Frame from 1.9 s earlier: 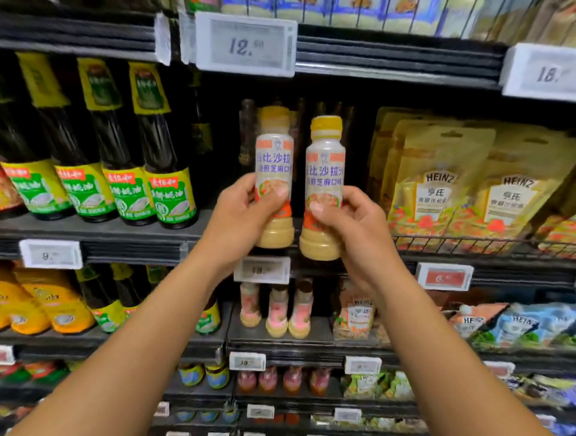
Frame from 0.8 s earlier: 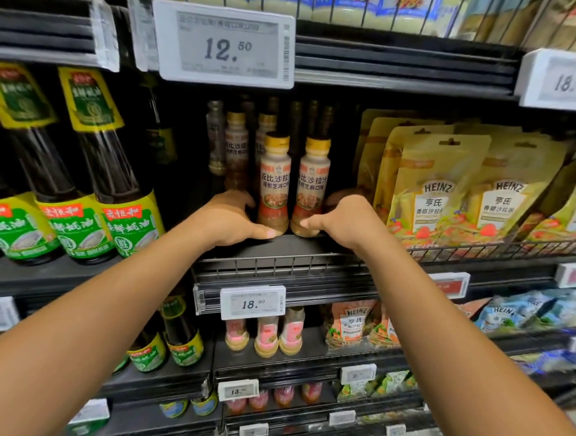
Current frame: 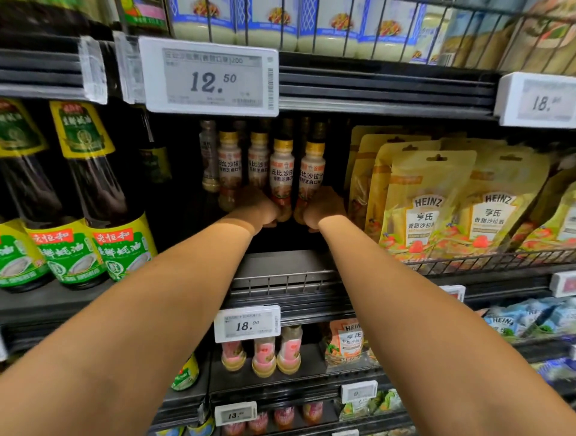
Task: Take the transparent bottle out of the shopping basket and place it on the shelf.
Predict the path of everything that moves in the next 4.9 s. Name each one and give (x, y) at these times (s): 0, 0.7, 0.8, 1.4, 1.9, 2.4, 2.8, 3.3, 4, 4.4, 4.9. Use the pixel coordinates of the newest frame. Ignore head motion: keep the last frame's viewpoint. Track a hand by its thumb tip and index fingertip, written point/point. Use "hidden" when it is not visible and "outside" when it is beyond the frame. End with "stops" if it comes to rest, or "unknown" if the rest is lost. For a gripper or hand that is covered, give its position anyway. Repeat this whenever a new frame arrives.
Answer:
yellow-capped sesame dressing bottle: (311, 182) (309, 172) (309, 172) (310, 170) (310, 173) (310, 173) (310, 173) hidden hidden hidden hidden
left hand: (288, 213)/(280, 200) (266, 193)/(261, 192) (266, 194)/(260, 192) (280, 192)/(273, 194) (275, 183)/(281, 183) (275, 211)/(279, 208) (310, 290)/(320, 286) outside outside outside outside
right hand: (301, 204)/(308, 201) (295, 195)/(308, 196) (295, 194)/(307, 195) (302, 193)/(307, 192) (285, 205)/(290, 204) (313, 235)/(314, 232) (340, 316)/(339, 317) outside outside outside outside

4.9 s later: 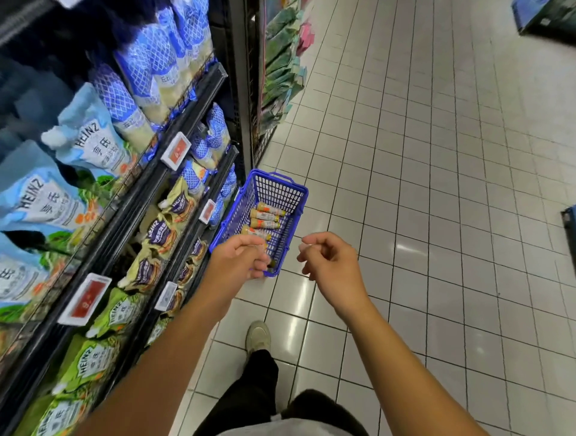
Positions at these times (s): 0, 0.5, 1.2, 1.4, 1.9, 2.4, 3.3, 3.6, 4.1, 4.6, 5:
yellow-capped sesame dressing bottle: (265, 216) (265, 216) (265, 216) (265, 216) (265, 216) (266, 217) (267, 196) (273, 166) (258, 148) (242, 210) (284, 380)
yellow-capped sesame dressing bottle: (265, 224) (265, 224) (265, 224) (265, 224) (265, 224) (268, 224) (277, 195) (287, 167) (281, 135) (262, 175) (281, 315)
left hand: (258, 249)/(264, 244) (249, 199)/(253, 194) (268, 176)/(272, 174) (262, 192)/(263, 191) (259, 215)/(258, 212) (262, 219)/(259, 213) (270, 198)/(265, 199) (278, 169)/(275, 171) (268, 152)/(255, 152) (256, 205)/(241, 217) (296, 361)/(282, 387)
right hand: (306, 248)/(304, 245) (302, 197)/(299, 195) (291, 176)/(290, 177) (280, 197)/(279, 198) (262, 221)/(262, 223) (260, 217)/(260, 225) (272, 195)/(277, 196) (285, 170)/(286, 168) (283, 146)/(278, 136) (273, 187)/(256, 178) (300, 323)/(273, 317)

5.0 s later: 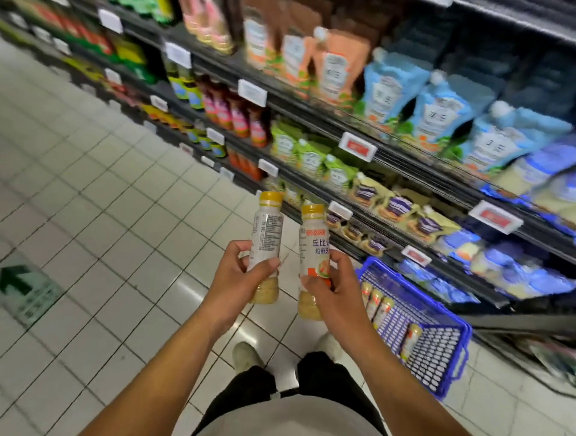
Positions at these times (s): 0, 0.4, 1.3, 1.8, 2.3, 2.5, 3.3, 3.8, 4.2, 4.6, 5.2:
yellow-capped sesame dressing bottle: (266, 247) (27, 262) outside outside outside outside outside outside outside outside outside
yellow-capped sesame dressing bottle: (314, 261) (141, 249) (77, 72) (38, 27) outside outside outside outside outside outside outside
left hand: (276, 261)/(261, 247) (132, 261)/(119, 252) (69, 106)/(65, 107) (37, 53)/(47, 63) outside/(15, 24) (4, 19)/(17, 20) outside outside outside outside outside
right hand: (302, 278)/(313, 255) (162, 267)/(173, 238) (104, 109)/(110, 92) (58, 64)/(81, 63) (16, 28)/(33, 18) (17, 24)/(35, 13) outside outside outside outside outside

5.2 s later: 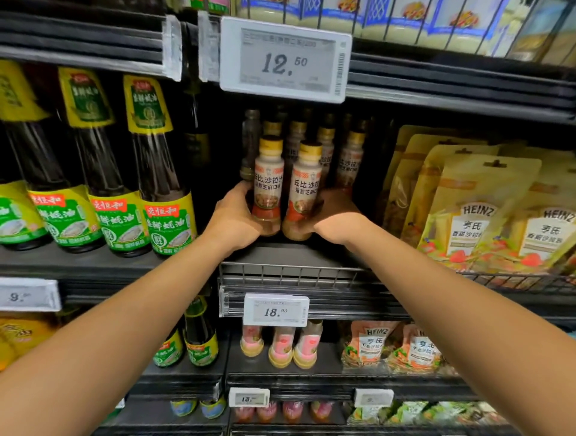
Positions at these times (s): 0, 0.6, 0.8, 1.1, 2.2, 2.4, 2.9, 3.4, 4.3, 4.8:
yellow-capped sesame dressing bottle: (267, 186) (257, 170) (256, 167) (255, 165) (259, 167) (259, 167) hidden hidden hidden hidden
yellow-capped sesame dressing bottle: (303, 191) (288, 173) (286, 171) (286, 169) (290, 171) (290, 171) hidden hidden hidden hidden
left hand: (285, 226)/(263, 186) (269, 203)/(253, 180) (268, 199)/(251, 178) (268, 197)/(252, 178) (365, 243)/(372, 228) (458, 308)/(463, 294) outside outside outside outside
right hand: (291, 231)/(299, 202) (280, 206)/(284, 188) (278, 201)/(281, 187) (275, 200)/(281, 186) (405, 254)/(407, 249) (497, 325)/(501, 321) outside outside outside outside

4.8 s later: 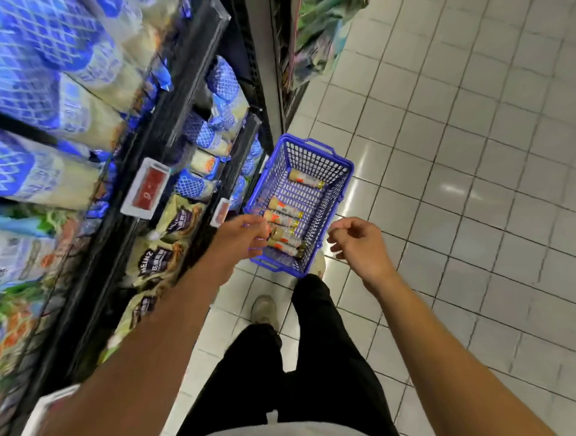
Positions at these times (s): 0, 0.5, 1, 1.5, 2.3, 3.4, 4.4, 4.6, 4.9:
yellow-capped sesame dressing bottle: (283, 248) (283, 248) (283, 248) (280, 244) (278, 220) (227, 263) outside outside outside
yellow-capped sesame dressing bottle: (285, 237) (285, 237) (285, 237) (282, 233) (297, 218) (283, 200) outside outside outside
left hand: (264, 225)/(266, 222) (270, 223)/(270, 225) (279, 239)/(272, 236) (282, 245)/(275, 242) (285, 205)/(285, 207) (208, 216)/(199, 215) outside outside outside
right hand: (335, 233)/(329, 234) (310, 221)/(312, 218) (289, 239)/(295, 235) (284, 240)/(289, 234) (293, 217)/(296, 219) (265, 204)/(266, 205) outside outside outside

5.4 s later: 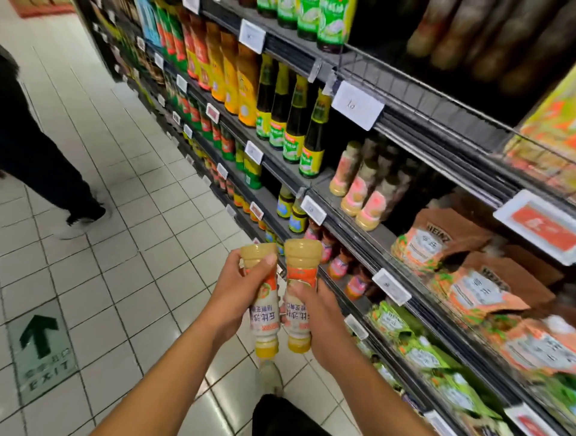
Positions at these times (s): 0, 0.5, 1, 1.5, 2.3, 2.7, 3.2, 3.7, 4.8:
yellow-capped sesame dressing bottle: (262, 299) (263, 236) (247, 198) (253, 178) (267, 187) (266, 182) (275, 219) (292, 176) outside
yellow-capped sesame dressing bottle: (301, 295) (301, 220) (305, 181) (298, 186) (299, 221) (303, 212) (328, 212) (334, 183) outside
left hand: (276, 255)/(265, 253) (277, 199)/(275, 214) (263, 175)/(274, 184) (271, 157)/(284, 169) (293, 168)/(294, 174) (262, 150)/(271, 165) (256, 229)/(278, 224) (284, 182)/(305, 183) outside
right hand: (289, 288)/(284, 279) (295, 210)/(288, 211) (301, 177)/(295, 176) (307, 186)/(328, 186) (286, 234)/(291, 227) (282, 217)/(285, 217) (302, 217)/(312, 210) (320, 180)/(324, 178) outside

